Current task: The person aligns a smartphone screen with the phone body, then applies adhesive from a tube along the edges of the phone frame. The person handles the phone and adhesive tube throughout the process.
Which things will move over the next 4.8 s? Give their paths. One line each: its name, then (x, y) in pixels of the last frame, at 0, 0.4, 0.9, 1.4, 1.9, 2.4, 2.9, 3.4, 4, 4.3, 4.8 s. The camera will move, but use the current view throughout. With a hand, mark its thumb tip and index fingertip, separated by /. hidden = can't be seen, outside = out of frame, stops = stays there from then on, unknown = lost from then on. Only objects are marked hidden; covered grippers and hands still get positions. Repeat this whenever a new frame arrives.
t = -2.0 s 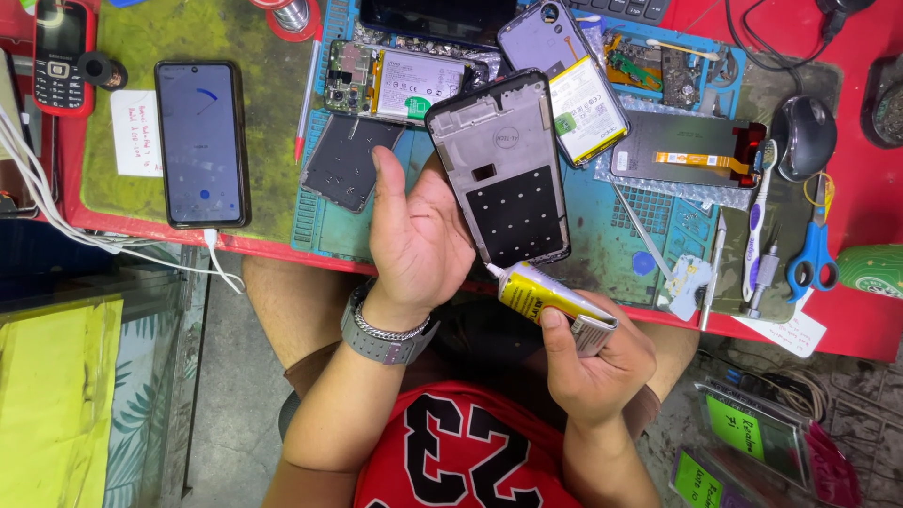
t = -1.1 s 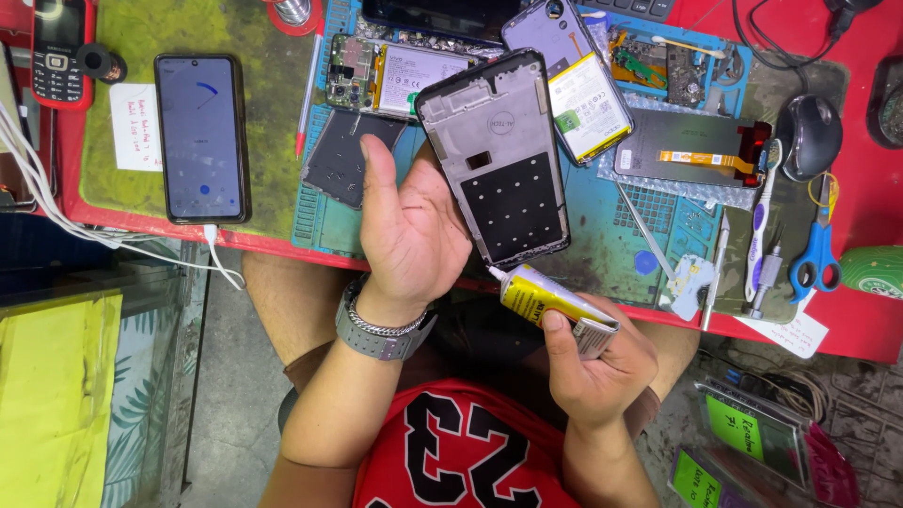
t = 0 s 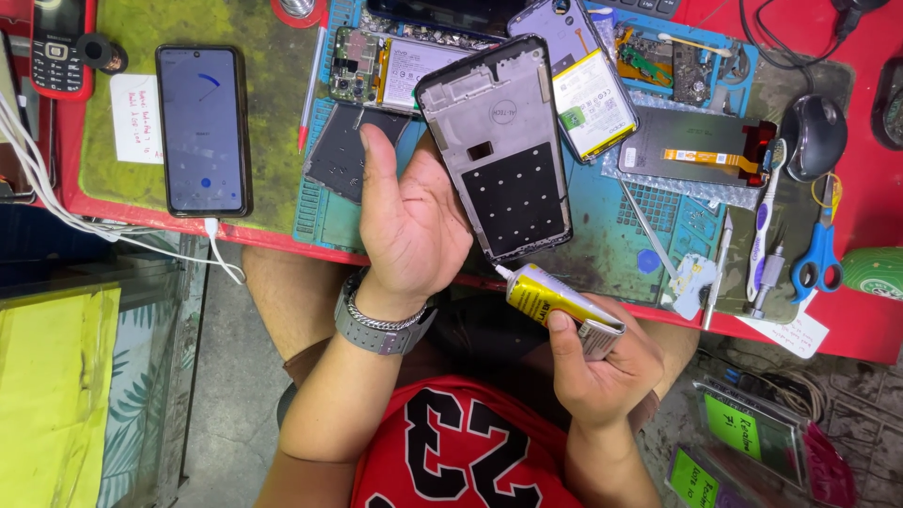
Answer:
phone body frame with black dotted panel: (495, 150) (495, 150) (493, 148) (492, 150) (494, 148) (493, 148) (490, 150) (508, 234) (476, 224) (477, 215) (477, 215)
yellow adhesive tube: (562, 306) (560, 307) (562, 308) (569, 309) (575, 309) (577, 308) (578, 308) (703, 306) outside (766, 306) (655, 316)
small black tube cap: hidden hidden hidden hidden hidden hidden hidden (536, 158) (536, 158) (543, 194) (566, 302)
left hand: (367, 132)/(497, 93) (369, 132)/(499, 91) (363, 132)/(495, 90) (365, 135)/(495, 94) (366, 135)/(494, 92) (365, 132)/(493, 91) (363, 135)/(491, 94) (475, 179)/(485, 192) (492, 192)/(456, 176) (540, 174)/(540, 156) (587, 326)/(581, 288)
right hand: (559, 315)/(570, 304) (556, 315)/(565, 305) (560, 317)/(570, 305) (565, 317)/(574, 305) (572, 316)/(580, 308) (574, 315)/(585, 306) (573, 316)/(585, 305) (717, 326)/(687, 284) outside (794, 330)/(763, 293) (680, 326)/(656, 297)

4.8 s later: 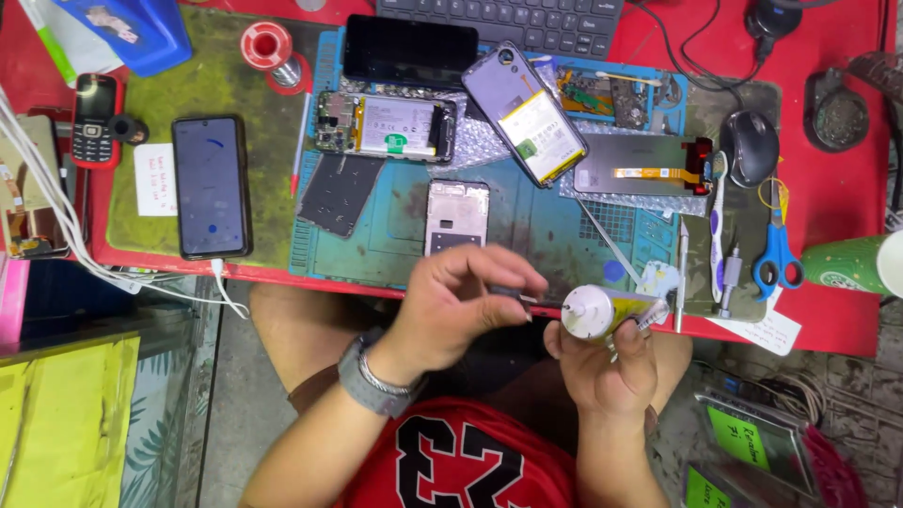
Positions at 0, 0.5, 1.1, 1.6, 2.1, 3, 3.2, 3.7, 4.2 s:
phone body frame with black dotted panel: (456, 233) (456, 233) (456, 233) (456, 233) (456, 233) (456, 233) (456, 233) (456, 233) (441, 260)
yellow adhesive tube: (611, 312) (568, 329) (566, 328) (541, 338) (552, 300) (538, 282) (511, 298) (695, 126) (628, 86)
small black tube cap: (504, 292) (455, 327) (450, 332) (433, 342) (418, 353) hidden hidden hidden hidden
left hand: (528, 314)/(523, 283) (477, 345)/(472, 321) (477, 349)/(469, 323) (470, 323)/(455, 324) (430, 363)/(444, 312) (435, 339)/(437, 332) (425, 343)/(437, 332) (494, 352)/(411, 286) (462, 320)/(385, 292)
right hand: (632, 319)/(611, 295) (588, 341)/(579, 310) (582, 338)/(573, 308) (536, 344)/(547, 316) (553, 304)/(552, 274) (541, 297)/(535, 266) (509, 308)/(510, 280) (694, 133)/(702, 120) (698, 161)/(693, 128)

